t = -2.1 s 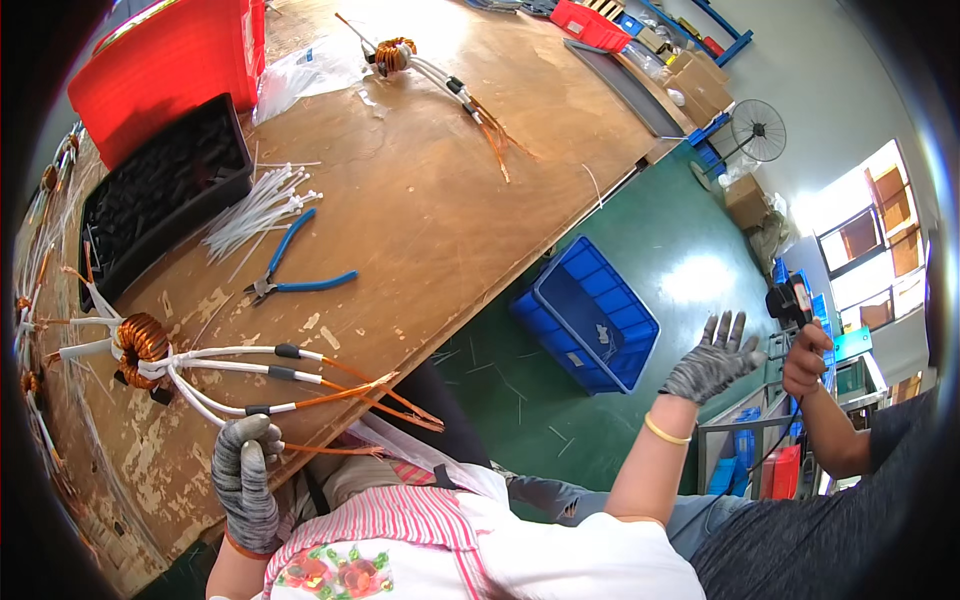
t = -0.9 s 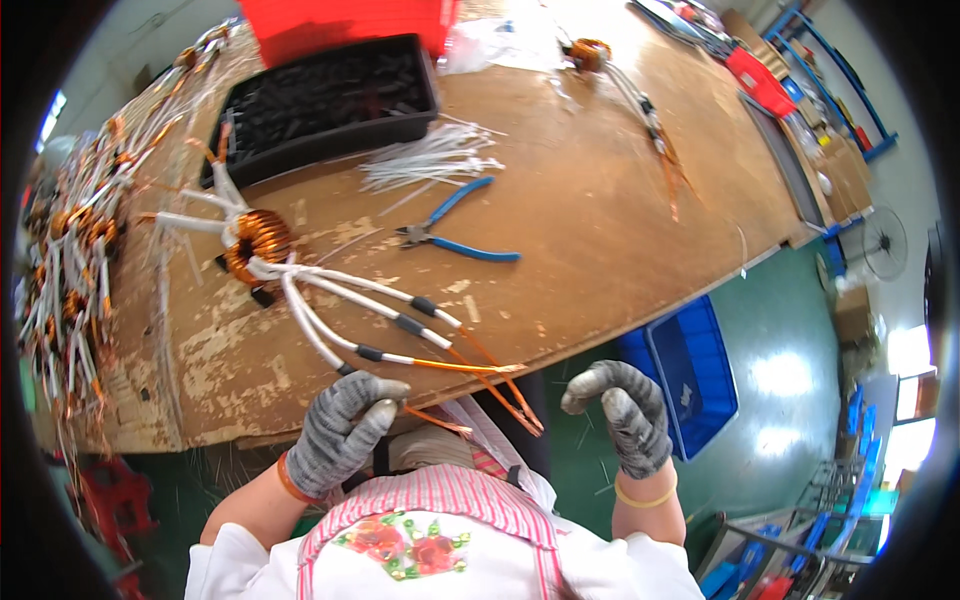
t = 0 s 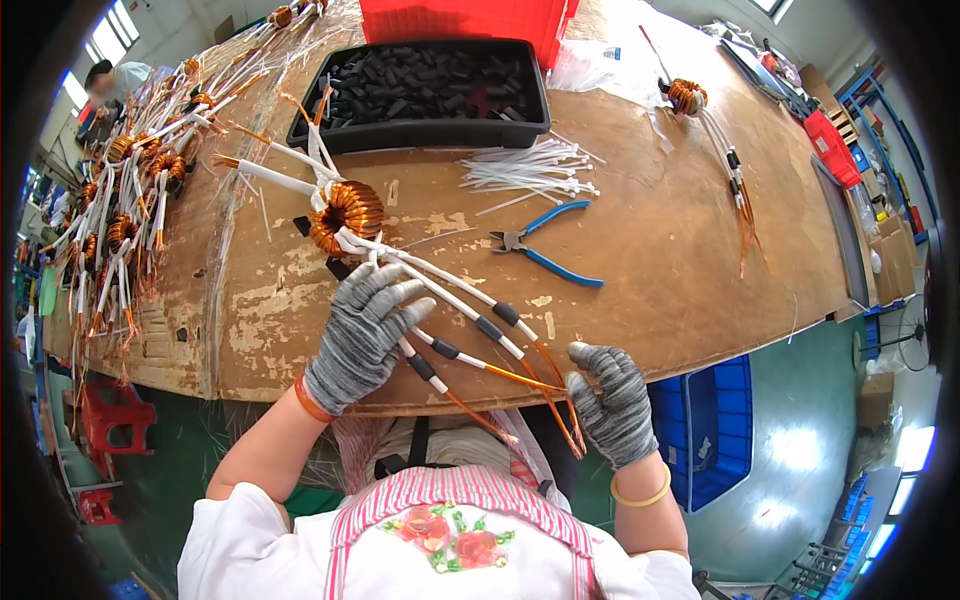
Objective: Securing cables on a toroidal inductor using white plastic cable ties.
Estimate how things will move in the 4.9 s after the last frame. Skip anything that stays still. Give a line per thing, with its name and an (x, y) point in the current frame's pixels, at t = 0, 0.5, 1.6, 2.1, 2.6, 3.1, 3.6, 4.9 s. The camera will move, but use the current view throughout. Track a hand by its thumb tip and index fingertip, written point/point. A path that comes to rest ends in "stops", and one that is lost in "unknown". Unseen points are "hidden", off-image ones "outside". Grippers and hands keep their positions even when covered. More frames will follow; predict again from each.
black wrist camera with strap: (859, 514) (859, 514) (859, 514) (859, 514) (859, 514) (859, 514) (859, 514) (652, 212)
left hand: (410, 332)/(426, 312) (417, 368)/(426, 357) (356, 316)/(359, 293) (330, 301)/(331, 273) (327, 318)/(329, 285) (334, 314)/(344, 285) (377, 326)/(386, 295) (460, 330)/(468, 297)
right hand: (569, 381)/(576, 355) (470, 414)/(476, 387) (499, 424)/(499, 408) (533, 407)/(535, 385) (579, 416)/(585, 392) (639, 440)/(644, 408) (753, 433)/(778, 444) (663, 258)/(661, 246)

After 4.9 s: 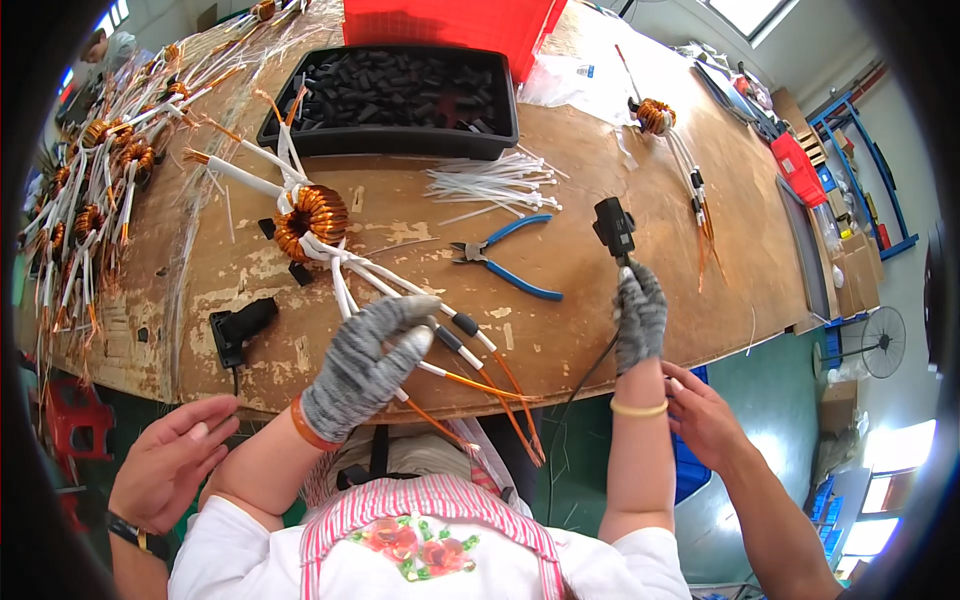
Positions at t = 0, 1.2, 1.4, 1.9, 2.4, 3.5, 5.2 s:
black wrist camera with strap: (614, 228) (523, 338) (539, 360) (546, 390) (557, 430) (575, 391) (559, 424)
left hand: (422, 340)/(430, 307) (533, 376)/(524, 321) (549, 404)/(544, 342) (553, 428)/(553, 361) (560, 480)/(577, 391) (580, 423)/(567, 382) (606, 333)/(605, 327)
right hand: (623, 273)/(621, 261) (561, 327)/(572, 283) (598, 327)/(606, 289) (619, 351)/(628, 293) (697, 363)/(742, 278) (502, 309)/(521, 273) (500, 313)/(509, 280)

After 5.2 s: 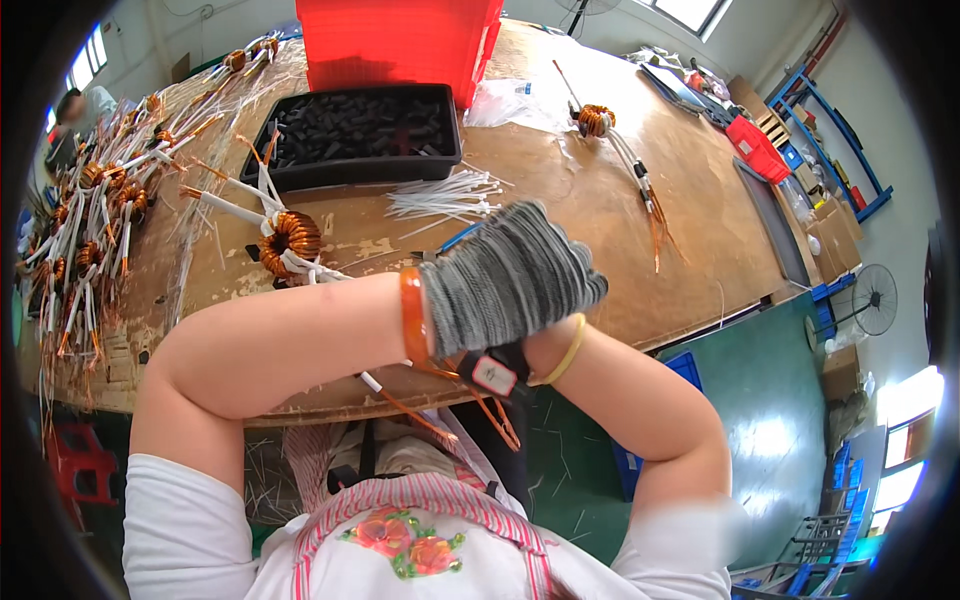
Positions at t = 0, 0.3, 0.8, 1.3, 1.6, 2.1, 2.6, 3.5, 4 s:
black wrist camera with strap: (495, 371) (506, 381) (563, 304) (552, 337) (551, 342) (563, 344) (567, 326) (551, 330) (563, 341)
left hand: (546, 304)/(546, 300) (560, 300)/(572, 283) (561, 318)/(570, 271) (561, 370)/(559, 319) (557, 380)/(556, 324) (530, 353)/(518, 298) (557, 359)/(556, 314) (558, 360)/(541, 309) (562, 366)/(543, 345)
right hand: (457, 307)/(463, 279) (463, 314)/(468, 284) (493, 240)/(485, 224) (613, 181)/(561, 172) (626, 181)/(567, 167) (516, 207)/(525, 197) (499, 227)/(522, 225) (505, 200)/(501, 216) (491, 212)/(491, 222)

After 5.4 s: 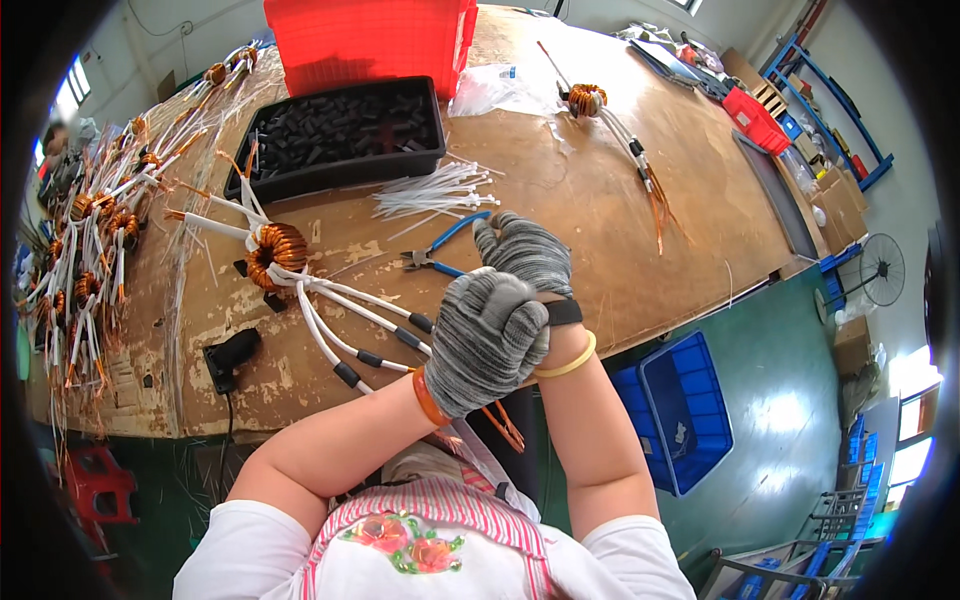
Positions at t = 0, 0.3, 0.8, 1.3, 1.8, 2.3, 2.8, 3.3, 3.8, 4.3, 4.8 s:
black wrist camera with strap: (558, 313) (552, 325) (543, 332) (540, 347) (514, 353) (492, 386) (500, 321) (481, 389) (527, 345) (515, 343) (529, 355)
left hand: (539, 324)/(539, 310) (553, 351)/(542, 301) (539, 355)/(537, 307) (548, 373)/(536, 327) (511, 332)/(521, 289) (536, 318)/(543, 280) (491, 327)/(496, 303) (546, 330)/(552, 302) (504, 289)/(514, 243) (537, 369)/(520, 325) (550, 391)/(526, 335)
right hand: (481, 230)/(503, 226) (500, 216)/(495, 231) (488, 217)/(493, 227) (459, 289)/(468, 287) (440, 306)/(458, 298) (424, 336)/(441, 324) (441, 277)/(454, 250) (431, 345)/(438, 321) (465, 250)/(475, 242) (532, 188)/(496, 188) (550, 203)/(510, 205)

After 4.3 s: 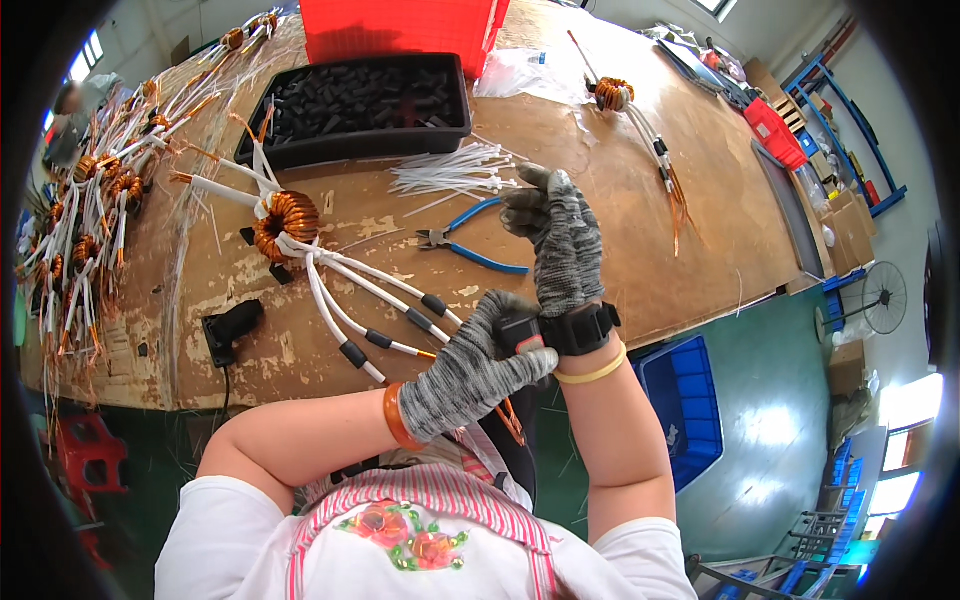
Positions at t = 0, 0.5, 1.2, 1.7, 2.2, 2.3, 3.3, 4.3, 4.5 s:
black wrist camera with strap: (531, 333) (544, 346) (530, 352) (545, 355) (541, 347) (540, 350) (539, 360) (553, 361) (557, 371)
left hand: (552, 362)/(536, 315) (564, 385)/(542, 326) (528, 361)/(504, 301) (534, 337)/(528, 322) (534, 300)/(546, 283) (547, 293)/(557, 276) (560, 341)/(559, 337) (580, 383)/(575, 346) (561, 360)/(567, 327)
right hand: (559, 175)/(522, 172) (574, 193)/(533, 190) (586, 189)/(545, 188) (522, 201)/(508, 208) (489, 214)/(501, 232) (478, 222)/(496, 241) (582, 191)/(531, 190) (619, 183)/(569, 183) (630, 188)/(579, 189)

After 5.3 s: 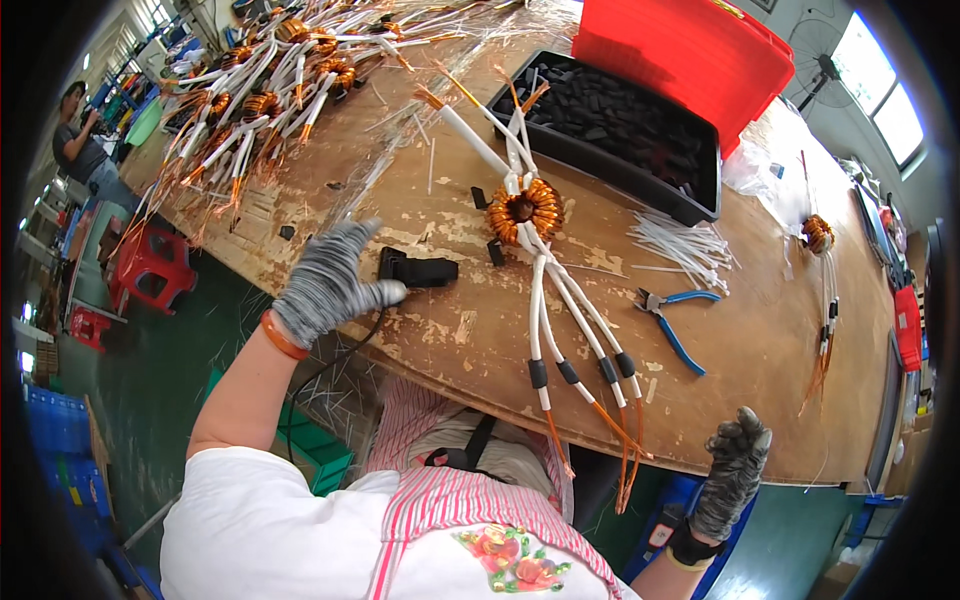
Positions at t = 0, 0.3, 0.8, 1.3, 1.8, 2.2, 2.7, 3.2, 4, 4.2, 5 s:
black wrist camera with strap: (411, 270) (423, 263) (564, 393) (568, 421) (587, 353) (584, 331) (585, 365) (555, 364) (554, 341) (513, 364) (533, 329)
left hand: (383, 269)/(371, 222) (431, 298)/(419, 216) (543, 432)/(579, 331) (567, 438)/(613, 376) (554, 349)/(605, 296) (548, 317)/(582, 248) (572, 357)/(608, 332) (546, 326)/(530, 362) (624, 289)/(586, 188) (614, 225)/(580, 161) (646, 220)/(663, 194)
right hand: (765, 433)/(742, 413) (746, 431)/(726, 412) (592, 417)/(610, 389) (622, 381)/(615, 331) (574, 402)/(589, 336) (613, 378)/(558, 350) (561, 374)/(581, 332) (550, 393)/(568, 365) (528, 382)/(561, 349) (502, 402)/(521, 373) (501, 365)/(516, 331)

